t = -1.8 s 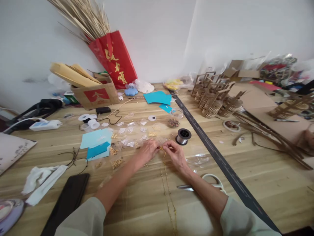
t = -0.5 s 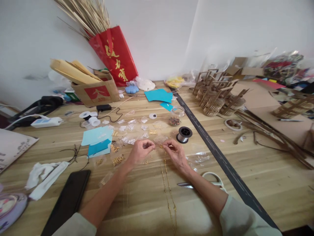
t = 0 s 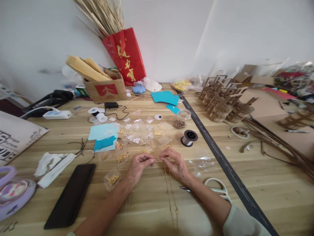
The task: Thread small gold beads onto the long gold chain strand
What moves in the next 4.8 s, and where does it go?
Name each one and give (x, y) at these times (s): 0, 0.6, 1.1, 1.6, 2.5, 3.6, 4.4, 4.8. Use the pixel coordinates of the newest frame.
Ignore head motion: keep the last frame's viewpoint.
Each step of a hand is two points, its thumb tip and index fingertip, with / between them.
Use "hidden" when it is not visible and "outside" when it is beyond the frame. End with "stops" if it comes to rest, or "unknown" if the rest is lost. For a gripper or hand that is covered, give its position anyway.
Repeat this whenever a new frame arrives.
right hand: (161, 158)/(160, 159) (159, 163)/(155, 163) stops

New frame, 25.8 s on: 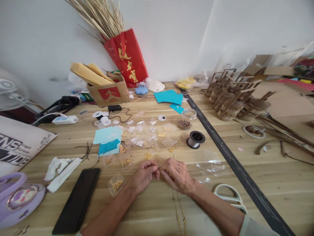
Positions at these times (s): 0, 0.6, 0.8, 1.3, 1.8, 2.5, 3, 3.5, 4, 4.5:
right hand: (162, 172)/(161, 173) (162, 172)/(161, 173) (162, 172)/(160, 172) (162, 170)/(160, 172) (162, 171)/(160, 171) (174, 156)/(172, 159) (160, 173)/(160, 173) (159, 178)/(162, 169) (162, 169)/(160, 169) (162, 168)/(160, 169)

